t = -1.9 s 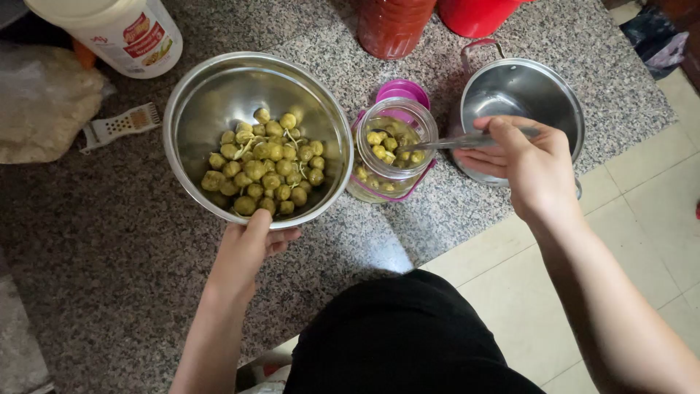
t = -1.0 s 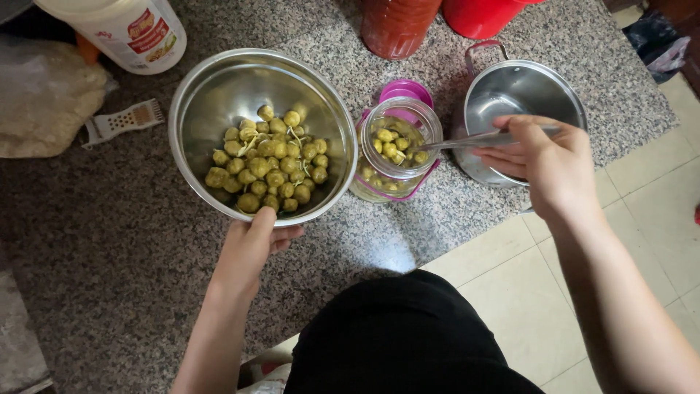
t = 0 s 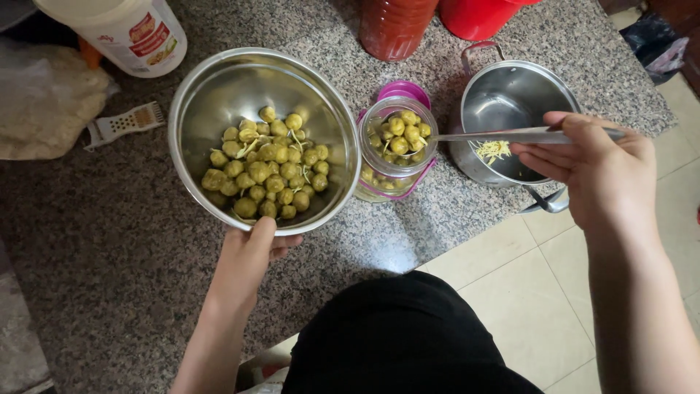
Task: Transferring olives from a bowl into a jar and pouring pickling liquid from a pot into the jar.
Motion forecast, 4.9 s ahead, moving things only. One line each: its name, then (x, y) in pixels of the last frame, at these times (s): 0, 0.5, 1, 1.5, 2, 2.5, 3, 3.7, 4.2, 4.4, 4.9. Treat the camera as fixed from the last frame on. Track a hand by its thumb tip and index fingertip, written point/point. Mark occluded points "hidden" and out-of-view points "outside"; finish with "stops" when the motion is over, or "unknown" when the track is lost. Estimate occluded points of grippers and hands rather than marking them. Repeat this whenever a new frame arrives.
metal ladle: (498, 136) (493, 133) (494, 133) (493, 133) (495, 133) (461, 127) (335, 143) (424, 156) (411, 136) (423, 134) (454, 133)
left hand: (271, 225)/(289, 215) (271, 224)/(291, 216) (269, 222)/(289, 214) (269, 224)/(286, 213) (271, 222)/(291, 218) (275, 225)/(291, 218) (271, 220)/(293, 219) (269, 221)/(291, 218) (269, 219)/(270, 215) (270, 216)/(272, 213) (269, 224)/(291, 221)
right hand: (575, 125)/(554, 122) (573, 124)/(550, 119) (576, 122)/(556, 119) (576, 124)/(555, 118) (575, 124)/(554, 119) (551, 119)/(529, 114) (383, 199)/(372, 188) (477, 219)/(450, 197) (431, 145)/(424, 142) (453, 105)/(437, 109) (507, 102)/(491, 107)

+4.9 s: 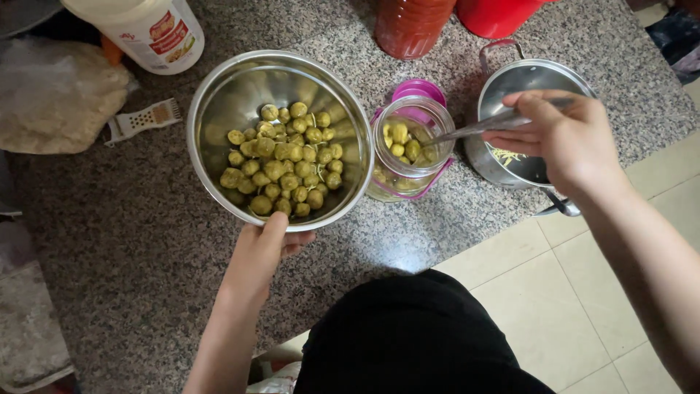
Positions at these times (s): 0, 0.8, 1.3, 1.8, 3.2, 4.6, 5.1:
metal ladle: (470, 129) (464, 139) (471, 142) (470, 142) (479, 119) (435, 159) (454, 129)
left hand: (283, 219)/(305, 217) (285, 219)/(303, 212) (284, 217)/(303, 211) (285, 219)/(304, 212) (286, 217)/(305, 213) (286, 217)/(285, 207) (284, 221)/(305, 219)
right hand: (526, 97)/(508, 102) (516, 122)/(495, 123) (526, 128)/(508, 126) (520, 125)/(501, 124) (576, 104)/(552, 100) (454, 169)/(438, 164) (495, 108)/(485, 110)

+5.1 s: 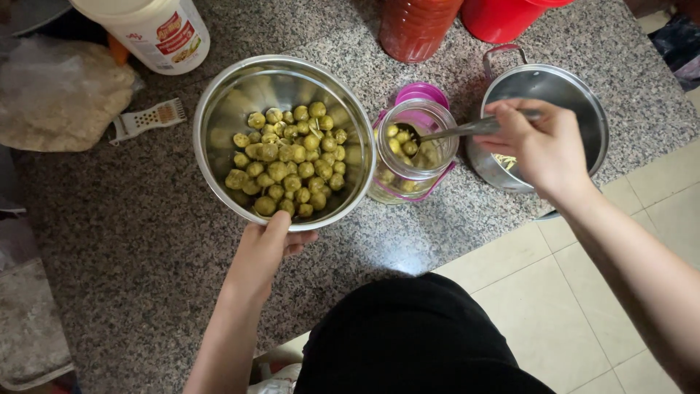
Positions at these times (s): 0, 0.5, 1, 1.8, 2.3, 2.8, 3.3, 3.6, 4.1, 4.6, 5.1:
stainless steel bowl: (284, 142) (284, 143) (285, 141) (285, 142) (288, 145) (293, 147) (300, 141) (296, 141) (295, 142) (293, 148) (286, 150)
metal ladle: (457, 130) (457, 139) (493, 135) (518, 135) (519, 131) (519, 132) (518, 133) (518, 135) (521, 135) (418, 153) (455, 150)
right hand: (498, 109)/(488, 112) (500, 119)/(485, 119) (560, 113)/(541, 114) (589, 122)/(572, 119) (589, 117)/(572, 116) (591, 119)/(573, 117) (592, 123)/(572, 118) (590, 128)/(574, 122) (604, 127)/(588, 117) (483, 179)/(469, 164) (505, 196)/(500, 188)

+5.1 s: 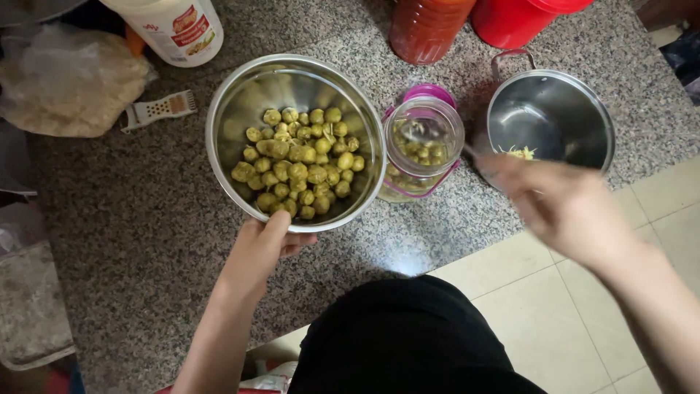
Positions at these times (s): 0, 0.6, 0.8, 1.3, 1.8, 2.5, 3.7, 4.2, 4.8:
stainless steel bowl: (296, 142) (295, 143) (295, 144) (299, 143) (295, 141) (297, 142) (303, 135) (313, 141) (305, 148)
metal ladle: (465, 149) (447, 133) (457, 131) (457, 131) (465, 135) (461, 144) (512, 143) (557, 137) (481, 110)
left hand: (286, 218)/(308, 220) (286, 217)/(285, 210) (284, 218)/(284, 214) (286, 219)/(308, 216) (282, 218)/(303, 219) (286, 220)/(304, 220) (285, 222)/(303, 215) (294, 223)/(315, 223) (287, 226)/(310, 227)
right hand: (513, 197)/(508, 188) (462, 109)/(462, 113) (487, 97)/(475, 105) (490, 109)/(474, 113) (511, 118)/(492, 119) (498, 129)/(478, 134) (588, 130)/(567, 133) (663, 139)/(633, 130) (567, 125)/(548, 114)

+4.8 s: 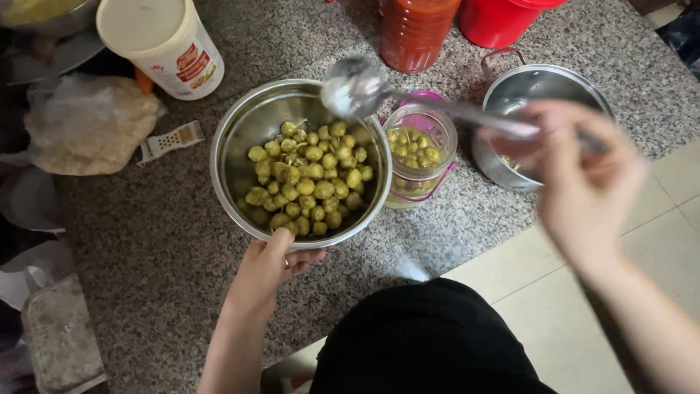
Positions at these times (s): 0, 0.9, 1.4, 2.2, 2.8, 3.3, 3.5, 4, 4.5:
metal ladle: (457, 112) (433, 142) (454, 136) (461, 142) (446, 146) (442, 147) (440, 147) (485, 151) (484, 138)
left hand: (289, 240)/(312, 240) (285, 236)/(308, 234) (285, 237)/(306, 232) (288, 237)/(309, 231) (286, 234)/(308, 232) (289, 235)/(308, 226) (289, 235)/(304, 226) (288, 234)/(309, 230) (295, 239)/(317, 237)
right hand: (542, 118)/(522, 109) (441, 145)/(441, 144) (484, 101)/(469, 113) (504, 127)/(486, 125) (463, 138)/(449, 139) (453, 144)/(440, 140) (455, 142)/(441, 138) (548, 139)/(531, 136) (567, 139)/(549, 137)

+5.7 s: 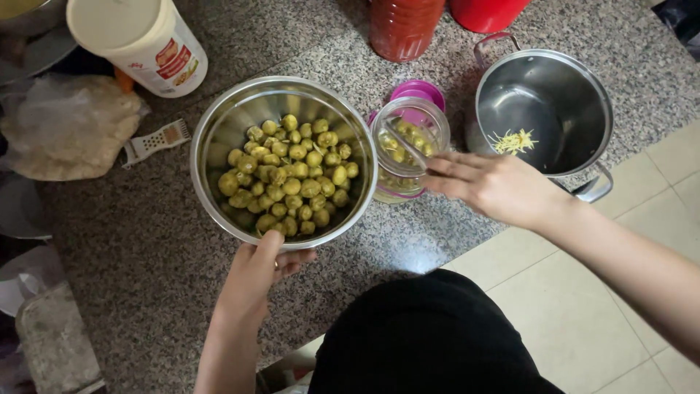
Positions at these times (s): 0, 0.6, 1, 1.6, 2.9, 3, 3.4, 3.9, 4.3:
metal ladle: (410, 150) (436, 137) (438, 134) (447, 130) (445, 158) (446, 154) (449, 157) (458, 141) (481, 138)
right hand: (460, 189)/(428, 174) (455, 110)/(444, 115) (469, 104)/(456, 111) (488, 98)/(473, 102) (479, 148)/(461, 154) (487, 143)/(468, 147) (486, 148)/(468, 149) (511, 121)/(493, 124) (549, 116)/(532, 118)

